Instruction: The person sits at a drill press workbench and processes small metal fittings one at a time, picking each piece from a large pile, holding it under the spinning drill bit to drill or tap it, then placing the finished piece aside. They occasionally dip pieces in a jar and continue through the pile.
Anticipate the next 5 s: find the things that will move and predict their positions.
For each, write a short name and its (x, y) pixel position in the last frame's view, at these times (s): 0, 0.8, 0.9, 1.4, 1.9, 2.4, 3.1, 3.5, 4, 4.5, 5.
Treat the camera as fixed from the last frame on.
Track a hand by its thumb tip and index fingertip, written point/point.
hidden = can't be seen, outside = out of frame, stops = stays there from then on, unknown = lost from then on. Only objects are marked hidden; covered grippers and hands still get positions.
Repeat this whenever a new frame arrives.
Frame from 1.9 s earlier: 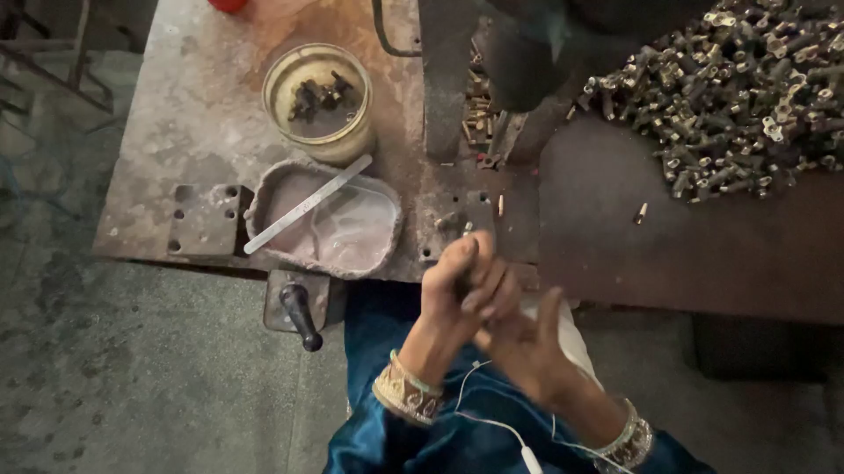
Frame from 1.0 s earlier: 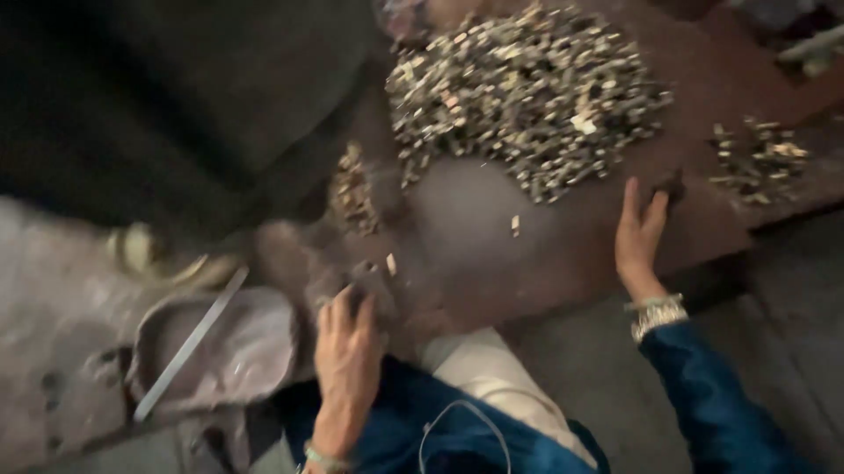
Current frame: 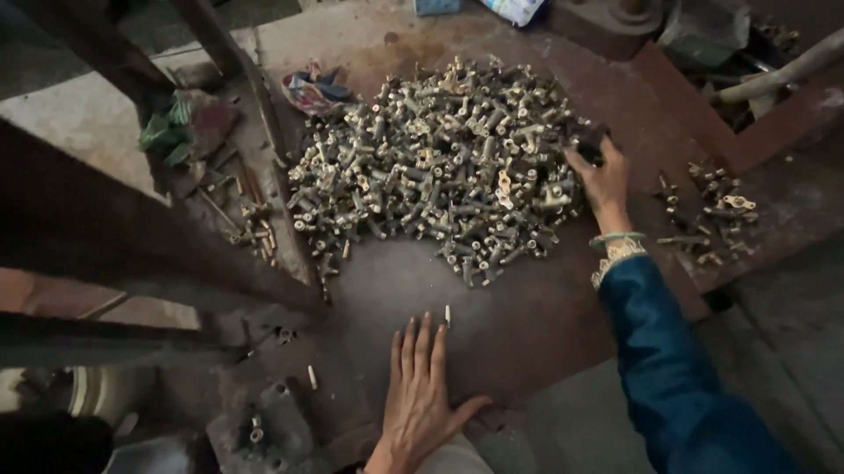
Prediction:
dark rag: (589, 145) (473, 235) (506, 250) (497, 271) (489, 261) (490, 330) (283, 409) (290, 378) (267, 365) (248, 354) (212, 372)
large pile of metal fittings: (442, 165) (427, 192) (426, 196) (424, 213) (416, 219) (405, 238) stops
flanged metal fitting: (256, 431) (256, 431) (256, 431) (256, 431) (256, 431) (256, 431) (253, 406) (251, 390) (225, 372) (225, 356) (242, 355)
left hand: (487, 399)/(435, 324) (453, 359)/(400, 296) (449, 353)/(396, 290) (441, 362)/(381, 302) (427, 380)/(378, 325) (428, 374)/(360, 333) outside (239, 438)/(207, 422) (202, 424)/(137, 403) (355, 297)/(338, 269) outside/(336, 462)
right hand: (564, 150)/(574, 141) (471, 247)/(456, 242) (505, 259)/(493, 244) (486, 280)/(495, 261) (466, 269)/(478, 252) (472, 343)/(489, 314) (305, 414)/(279, 410) (281, 395)/(266, 374) (249, 379)/(239, 373) (223, 384)/(222, 361) (221, 404)/(223, 376)

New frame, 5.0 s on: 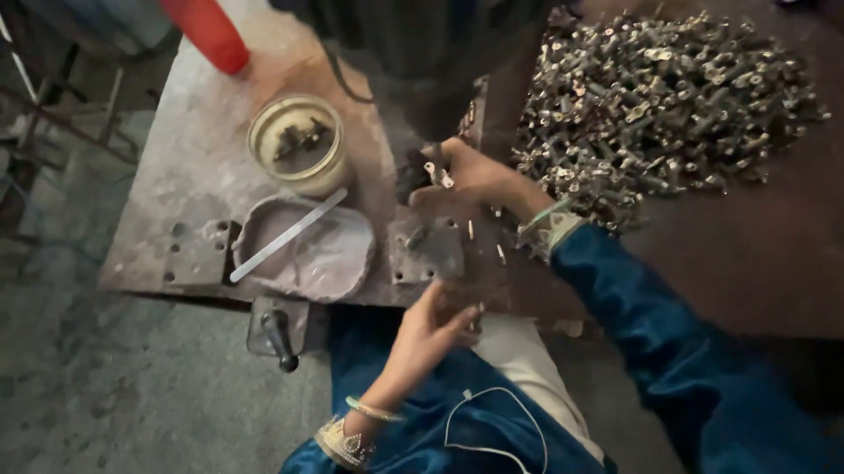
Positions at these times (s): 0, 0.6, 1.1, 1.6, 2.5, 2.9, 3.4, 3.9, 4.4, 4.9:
dark rag: (415, 175) (405, 167) (454, 148) (420, 153) (430, 159) (431, 159) (428, 159) (430, 160) (419, 165) (464, 213)
flanged metal fitting: (438, 175) (441, 159) (467, 172) (448, 176) (469, 182) (469, 183) (463, 184) (460, 187) (460, 213) (459, 236)
flanged metal fitting: (475, 316) (447, 280) (424, 251) stops
small brass pin: (501, 253) (501, 253) (501, 253) (439, 263) (343, 279) (402, 280) (429, 268) hidden hidden hidden
left hand: (473, 312)/(470, 294) (421, 269)/(416, 223) (492, 324)/(500, 298) (488, 306)/(492, 277) (346, 274)/(346, 262) (405, 295)/(401, 284) (437, 280)/(427, 273) (417, 260)/(410, 241) (377, 209)/(331, 171) (438, 252)/(429, 231)
right hand: (412, 202)/(419, 184) (408, 185)/(426, 184) (434, 153)/(447, 168) (403, 164)/(411, 151) (423, 168)/(445, 184) (419, 173)/(426, 177) (416, 171)/(427, 165) (416, 171)/(426, 181) (426, 192)/(429, 186) (458, 246)/(461, 223)

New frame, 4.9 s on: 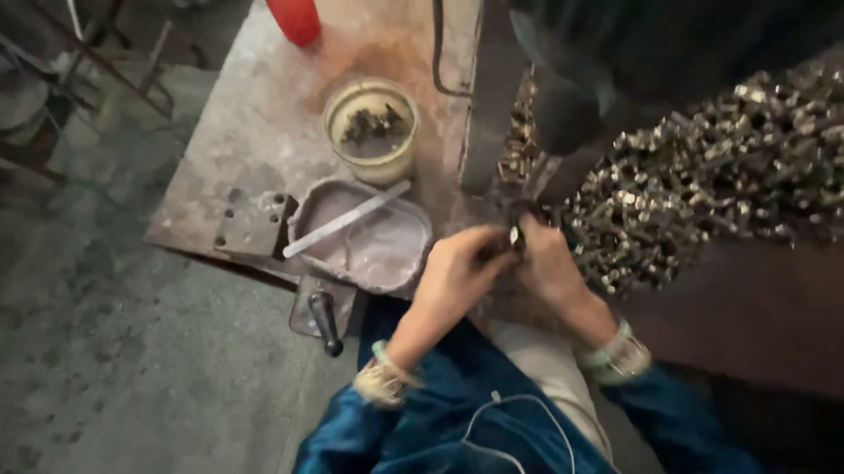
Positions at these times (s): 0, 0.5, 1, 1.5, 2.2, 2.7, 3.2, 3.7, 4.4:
dark rag: (524, 215) (514, 240) (528, 168) (493, 156) (491, 161) (491, 166) (491, 160) (487, 157) (531, 154)
flanged metal fitting: (490, 243) (488, 241) (544, 187) (525, 174) (526, 173) (529, 168) (528, 168) (526, 163) (541, 182)
flanged metal fitting: hidden hidden hidden hidden hidden (539, 287) (517, 271) (494, 254) (494, 254)
left hand: (509, 250)/(503, 227) (488, 252)/(476, 233) (518, 250)/(486, 198) (588, 229)/(605, 199) (564, 233)/(556, 229) (540, 298)/(549, 288) (515, 284)/(539, 246) (544, 279)/(554, 260) (479, 305)/(483, 284)
right hand: (511, 247)/(518, 224) (516, 258)/(517, 232) (511, 169)/(515, 164) (488, 160)/(498, 178) (481, 180)/(476, 176) (491, 181)/(500, 195) (488, 175)/(497, 185) (486, 166)/(503, 181) (516, 153)/(523, 162)

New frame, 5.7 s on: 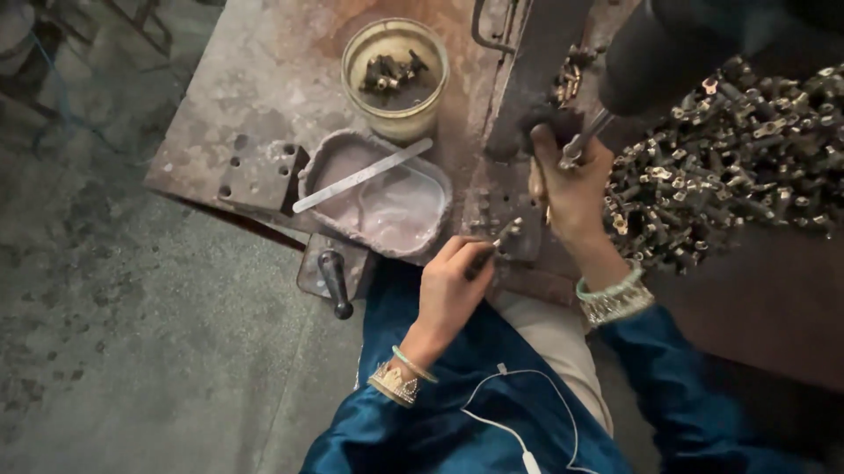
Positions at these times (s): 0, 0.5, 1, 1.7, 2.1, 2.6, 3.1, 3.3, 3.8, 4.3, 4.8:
dark rag: (550, 126) (555, 126) (552, 127) (539, 157) (527, 230) (540, 200) (590, 131) (532, 135) (539, 119) (540, 121) (523, 131)
flanged metal fitting: (571, 157) (574, 157) (574, 151) (548, 187) (403, 86) hidden hidden hidden hidden hidden hidden
flanged metal fitting: (514, 228) (514, 228) (514, 228) hidden hidden hidden (596, 145) (568, 154) (573, 144) (580, 139) (583, 134)
flanged metal fitting: hidden hidden hidden hidden hidden hidden hidden hidden hidden (556, 283) (599, 247)
left hand: (490, 261)/(488, 246) (499, 202)/(484, 193) (489, 229)/(479, 197) (543, 210)/(540, 183) (469, 181)/(466, 153) (560, 219)/(564, 191) (519, 252)/(522, 219) (523, 267)/(534, 230) (628, 225)/(607, 206) (542, 274)/(548, 260) (569, 260)/(574, 226)
right hand: (536, 130)/(534, 145) (541, 130)/(541, 148) (538, 128)/(540, 134) (536, 197)/(537, 157) (530, 249)/(523, 230) (525, 203)/(520, 194) (543, 135)/(552, 131) (519, 134)/(522, 143) (528, 121)/(533, 140) (526, 122)/(528, 133) (519, 147)/(528, 155)

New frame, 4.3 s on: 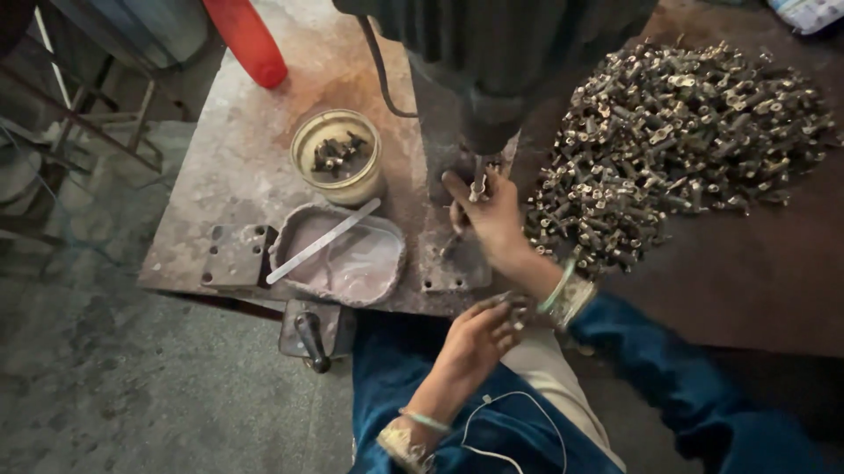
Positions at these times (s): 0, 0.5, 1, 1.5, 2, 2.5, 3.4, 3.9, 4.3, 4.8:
dark rag: (459, 176) (443, 187) (442, 187) (439, 183) (441, 180) (453, 178) (464, 177) stops
flanged metal fitting: (514, 311) (523, 268) (499, 265) (480, 261) (465, 259) (465, 267) stops
small brass pin: hidden hidden hidden hidden (518, 246) (474, 258) (391, 280) (452, 281) hidden hidden
left hand: (500, 305)/(506, 292) (503, 285)/(500, 256) (483, 287)/(501, 254) (491, 293)/(509, 256) (462, 286)/(455, 239) (510, 309)/(508, 278) (379, 289)/(381, 278) (448, 306)/(446, 291) (437, 260)/(432, 250) (431, 278)/(423, 256)
right hand: (447, 179)/(453, 187) (442, 200)/(454, 205) (440, 200)/(451, 207) (440, 194)/(444, 194) (441, 191)/(443, 198) (449, 183)/(457, 199) (454, 185)/(475, 195) (452, 183)/(458, 183) (449, 186)/(459, 188) (450, 183)/(455, 190)

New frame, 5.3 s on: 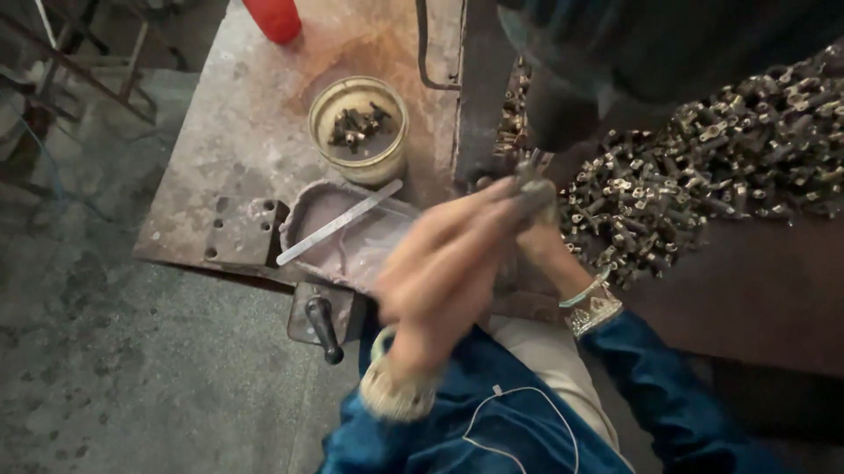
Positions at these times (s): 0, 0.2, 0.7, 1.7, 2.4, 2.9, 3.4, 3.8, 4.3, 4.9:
dark rag: (485, 182) (506, 205) (505, 261) (537, 208) (532, 189) (531, 189) (545, 172) (543, 177) (560, 191) (555, 209)
flanged metal fitting: (522, 219) (520, 227) (419, 153) hidden hidden hidden hidden hidden hidden hidden
flanged metal fitting: (495, 261) (495, 261) (504, 241) (523, 193) (513, 182) (512, 183) (524, 181) (520, 181) (534, 187) (534, 205)
flanged metal fitting: hidden hidden hidden hidden hidden hidden (558, 264) (526, 266) (496, 269) (496, 269)
left hand: (508, 224)/(505, 196) (479, 236)/(486, 206) (418, 190)/(375, 150) (518, 214)/(485, 170) (584, 227)/(595, 199) (562, 264)/(547, 243) (536, 300)/(561, 264) (483, 271)/(488, 249) (497, 319)/(507, 302) (406, 282)/(407, 271)
right hand: (496, 205)/(500, 192) (489, 225)/(489, 220) (529, 284)/(515, 254) (523, 215)/(517, 198) (512, 203)/(514, 190) (509, 205)/(505, 191) (531, 198)/(511, 189) (530, 197)/(511, 187) (532, 204)/(520, 190) (536, 215)/(527, 205)

